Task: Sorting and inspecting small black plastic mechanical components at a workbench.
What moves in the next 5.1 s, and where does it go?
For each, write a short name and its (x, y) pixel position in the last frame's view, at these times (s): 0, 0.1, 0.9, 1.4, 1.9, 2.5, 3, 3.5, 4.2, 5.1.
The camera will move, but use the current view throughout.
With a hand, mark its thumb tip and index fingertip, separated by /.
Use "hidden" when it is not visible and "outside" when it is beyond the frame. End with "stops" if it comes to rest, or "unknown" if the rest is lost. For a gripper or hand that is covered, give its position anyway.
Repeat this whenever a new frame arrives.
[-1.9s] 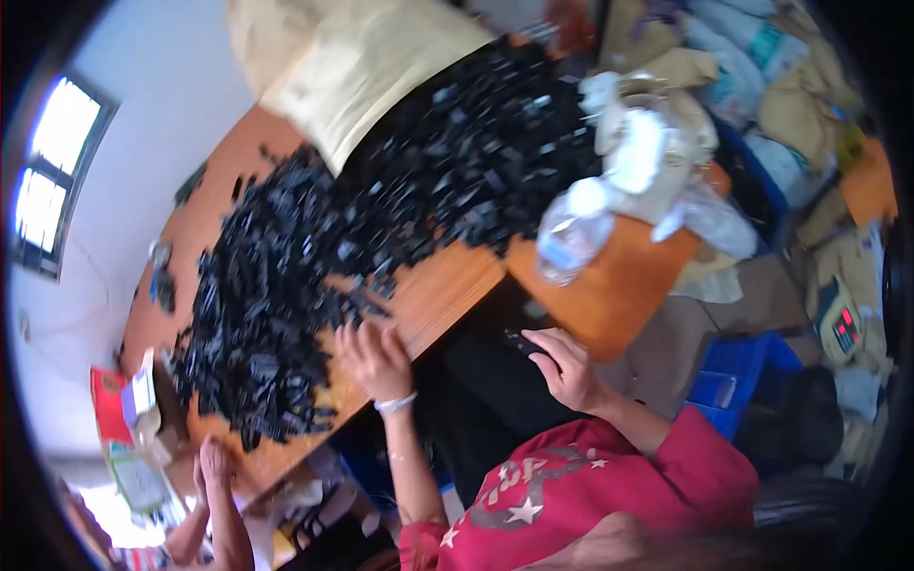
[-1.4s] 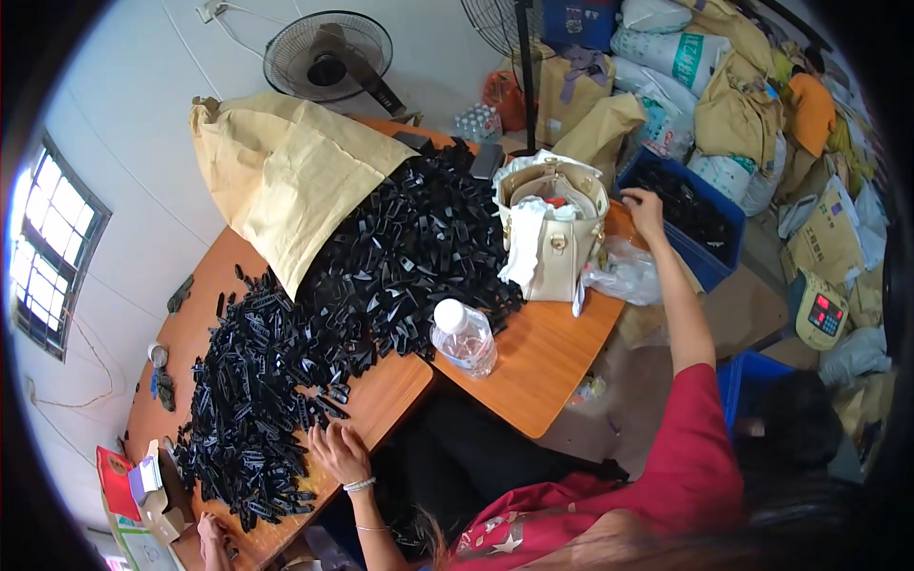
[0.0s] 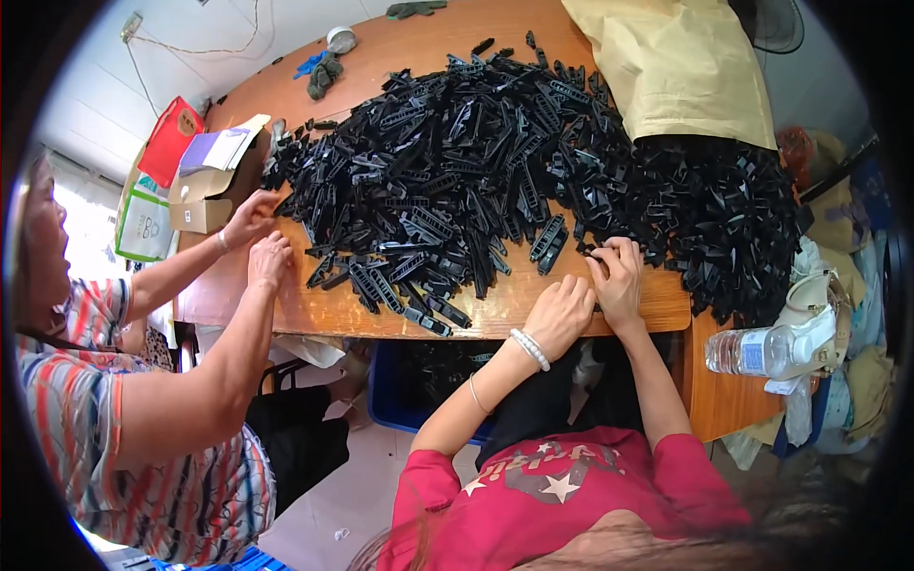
long black plastic part: (586, 294) (594, 306) (546, 309) (542, 305) hidden hidden hidden hidden hidden hidden
small black plastic clip: (587, 248) (596, 247) (570, 306) hidden hidden hidden hidden hidden hidden hidden
long black plastic part: (553, 250) (553, 250) (553, 250) (553, 250) (552, 243) (589, 298) (589, 302) (556, 339) hidden hidden
small black plastic clip: hidden hidden hidden (605, 250) (626, 276) (610, 295) (612, 304) hidden hidden hidden
long black plastic part: (544, 238) (544, 238) (544, 238) (544, 238) (544, 238) (544, 238) (544, 238) (544, 238) (557, 261) (545, 289)
left hand: (580, 314)/(578, 298) (580, 314)/(576, 304) (534, 316)/(532, 300) (530, 288)/(526, 299) (547, 283)/(551, 271) (576, 303)/(580, 281) (578, 307)/(578, 293) (551, 345)/(551, 329) (540, 279)/(541, 269) (534, 252)/(539, 280)
right hand: (592, 261)/(598, 254) (597, 259)/(603, 256) (575, 313)/(572, 296) (600, 255)/(604, 247) (627, 279)/(627, 259) (612, 306)/(613, 287) (611, 316)/(613, 296) (601, 316)/(598, 306) (584, 282)/(590, 270) (619, 256)/(617, 249)

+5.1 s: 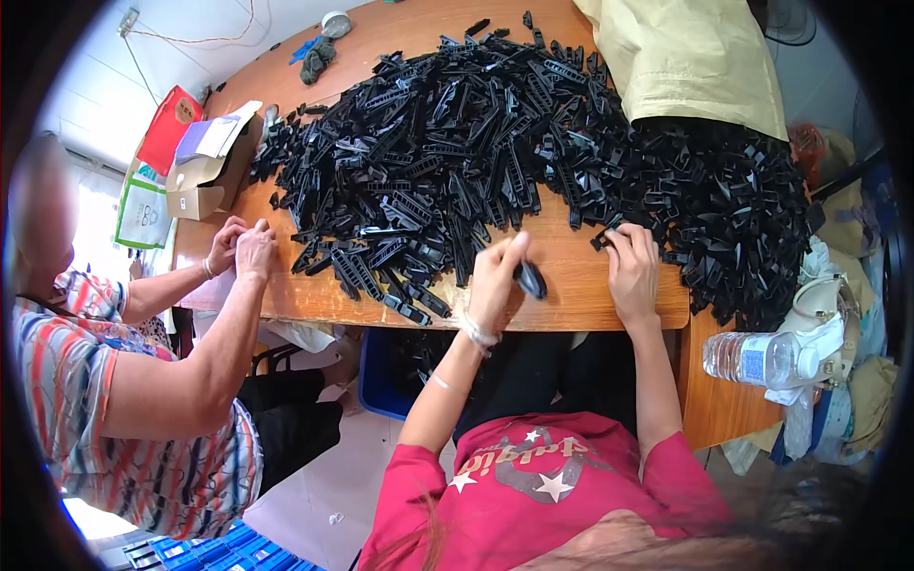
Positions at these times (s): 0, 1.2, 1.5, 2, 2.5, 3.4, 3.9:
long black plastic part: hidden (544, 300) (514, 345) hidden hidden hidden hidden
small black plastic clip: (601, 240) (564, 299) hidden hidden hidden hidden hidden
small black plastic clip: hidden hidden hidden hidden hidden (571, 265) (620, 266)
left hand: (519, 239)/(524, 268) (535, 310)/(535, 294) (504, 356)/(499, 342) (538, 200)/(534, 164) (554, 226)/(531, 189) (528, 297)/(533, 268) (581, 286)/(575, 261)
right hand: (613, 246)/(610, 238) (562, 310)/(559, 288) (565, 306)/(562, 291) (569, 148)/(575, 125) (558, 202)/(556, 180) (569, 276)/(575, 259) (615, 267)/(619, 255)

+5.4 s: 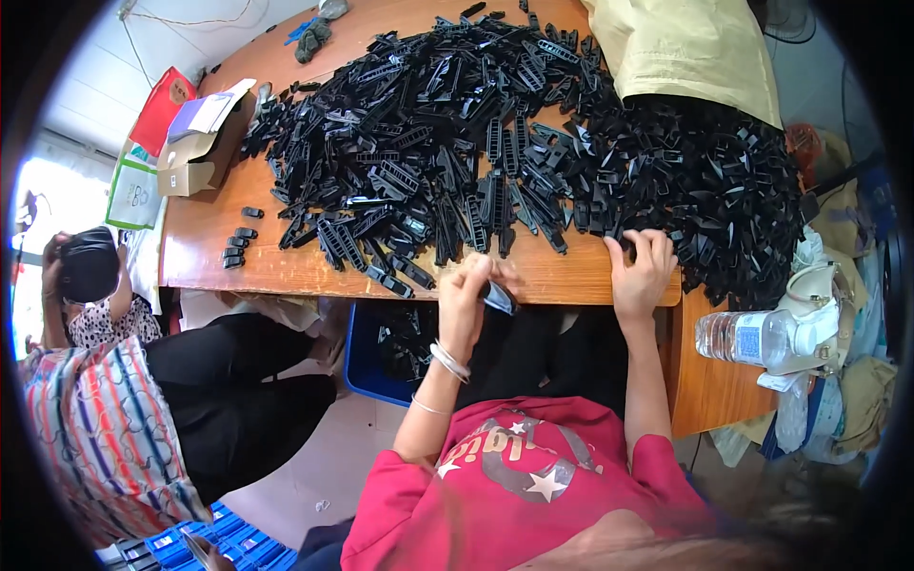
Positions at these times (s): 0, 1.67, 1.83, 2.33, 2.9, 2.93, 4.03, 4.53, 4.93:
long black plastic part: hidden (542, 284) (521, 322) hidden hidden hidden hidden hidden hidden
small black plastic clip: hidden hidden hidden (605, 249) (572, 278) (573, 277) hidden hidden hidden
long black plastic part: hidden hidden hidden hidden hidden hidden (533, 228) (551, 251) (557, 280)
small black plastic clip: hidden hidden hidden hidden hidden hidden (618, 263) (603, 277) (587, 276)
left hand: (485, 260)/(499, 277) (529, 295)/(529, 282) (499, 331)/(497, 316) (550, 268)/(551, 246) (527, 290)/(528, 273) (527, 291)/(529, 273) (537, 265)/(538, 258) (539, 273)/(533, 257) (531, 292)/(537, 274)
right hand: (615, 239)/(628, 236) (557, 295)/(554, 273) (571, 293)/(566, 283) (606, 253)/(611, 249) (576, 290)/(573, 269) (577, 291)/(574, 270) (612, 271)/(624, 248) (599, 283)/(607, 271) (589, 287)/(587, 269)

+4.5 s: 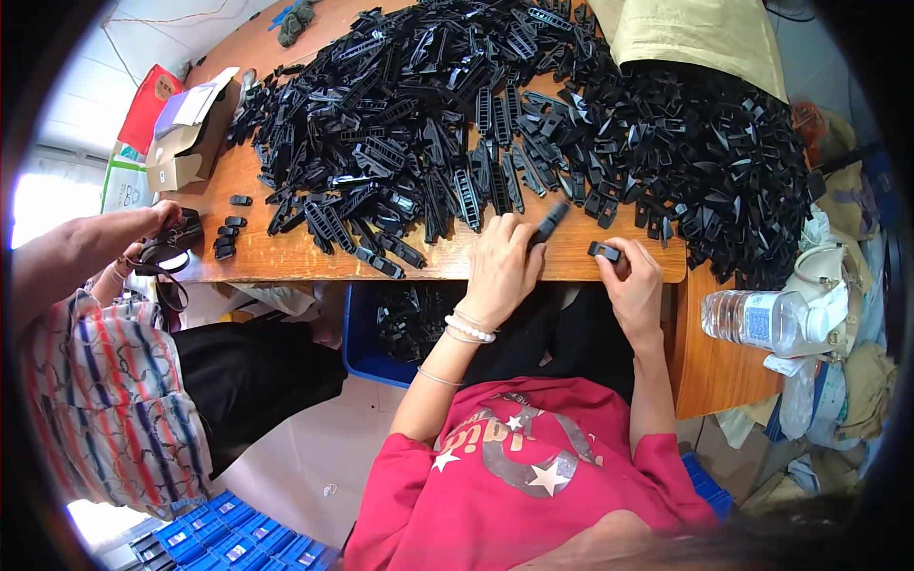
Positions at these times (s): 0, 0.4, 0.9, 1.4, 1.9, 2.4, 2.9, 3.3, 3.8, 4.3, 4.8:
long black plastic part: (548, 224) (555, 255) (559, 261) (549, 264) hidden hidden hidden hidden hidden hidden hidden
small black plastic clip: (604, 251) (588, 250) (587, 261) hidden hidden hidden hidden hidden hidden hidden hidden
long black plastic part: hidden hidden hidden hidden hidden hidden (538, 250) (539, 259) (519, 276) hidden hidden
small black plastic clip: hidden hidden hidden hidden (618, 214) (616, 240) (567, 223) (563, 261) hidden hidden hidden
long black plastic part: hidden hidden hidden hidden hidden (566, 210) (566, 210) (566, 210) (566, 210) (579, 217) (548, 254)
small black plastic clip: hidden hidden hidden hidden hidden hidden hidden hidden hidden (614, 203) (574, 254)
left hand: (537, 247)/(530, 231) (529, 268)/(535, 248) (527, 267)/(537, 251) (531, 283)/(533, 263) (491, 238)/(502, 209) (559, 264)/(565, 248) (513, 271)/(517, 254) (520, 267)/(521, 247) (511, 240)/(509, 255) (565, 231)/(562, 216) (526, 261)/(524, 246)
right hand: (600, 258)/(609, 245) (590, 262)/(587, 243) (588, 269)/(590, 247) (570, 265)/(572, 249) (620, 223)/(622, 203) (610, 247)/(613, 227) (567, 237)/(567, 215) (567, 274)/(566, 251) (610, 207)/(607, 198) (611, 212)/(617, 188) (578, 262)/(575, 241)

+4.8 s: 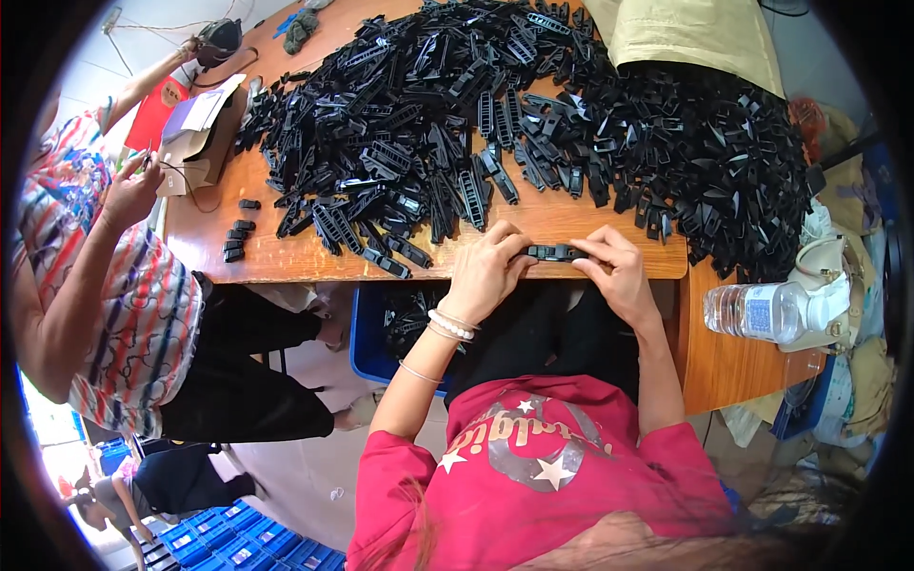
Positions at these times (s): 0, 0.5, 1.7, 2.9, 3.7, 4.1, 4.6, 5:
long black plastic part: (550, 253) (497, 310) hidden hidden hidden hidden hidden hidden
long black plastic part: (498, 176) (498, 176) (548, 259) (545, 256) hidden hidden hidden hidden
long black plastic part: hidden hidden hidden hidden (495, 182) (487, 178) (512, 194) (527, 225)
left hand: (529, 261)/(527, 246) (488, 316)/(484, 295) (532, 267)/(531, 247) (538, 268)/(532, 254) (496, 227)/(501, 203) (499, 206)/(498, 190) (506, 209)/(503, 177) (538, 232)/(526, 216)
right hand: (580, 261)/(577, 240) (581, 249)/(580, 239) (593, 228)/(608, 197) (570, 265)/(566, 245) (588, 228)/(580, 209) (588, 231)/(591, 206) stops

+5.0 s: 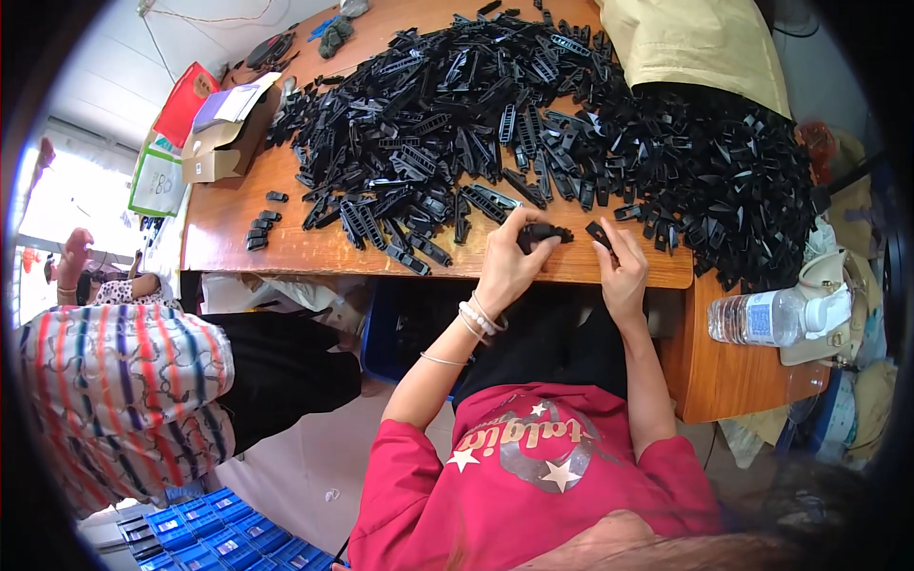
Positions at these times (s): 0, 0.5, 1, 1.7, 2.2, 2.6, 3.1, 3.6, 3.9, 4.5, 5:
long black plastic part: (544, 233) (558, 254) hidden hidden hidden hidden hidden hidden hidden hidden hidden
small black plastic clip: (598, 234) (581, 253) hidden hidden hidden hidden hidden hidden hidden hidden hidden
long black plastic part: (486, 204) (486, 204) (486, 204) (536, 243) (548, 254) (497, 228) hidden hidden hidden hidden hidden
small black plastic clip: (628, 211) (628, 211) (628, 216) (593, 242) (570, 253) hidden hidden hidden hidden hidden hidden
long black plastic part: (496, 196) (496, 196) (496, 196) (496, 196) (496, 196) (496, 196) (550, 236) (547, 240) (549, 242) hidden hidden
small black plastic clip: hidden hidden hidden hidden hidden (605, 193) (605, 232) (573, 241) (567, 246) hidden hidden
long black plastic part: hidden hidden hidden hidden hidden hidden hidden (526, 187) (526, 187) (526, 187) (516, 223)
small black plastic clip: hidden hidden hidden hidden hidden hidden hidden hidden hidden (617, 190) (597, 241)
left hand: (555, 240)/(544, 224) (547, 264)/(543, 249) (472, 312)/(466, 301) (542, 257)/(539, 230) (542, 266)/(542, 248) (506, 202)/(494, 212) (545, 233)/(551, 227) (520, 236)/(523, 225) (526, 242)/(531, 231) (477, 307)/(484, 286) (547, 256)/(541, 241)
right hand: (600, 242)/(604, 219) (577, 265)/(575, 244) (635, 226)/(634, 216) (599, 254)/(601, 235) (568, 267)/(562, 246) (603, 196)/(609, 179) (603, 242)/(608, 227) (574, 252)/(575, 233) (564, 254)/(565, 234) (613, 186)/(616, 184) (595, 249)/(599, 234)

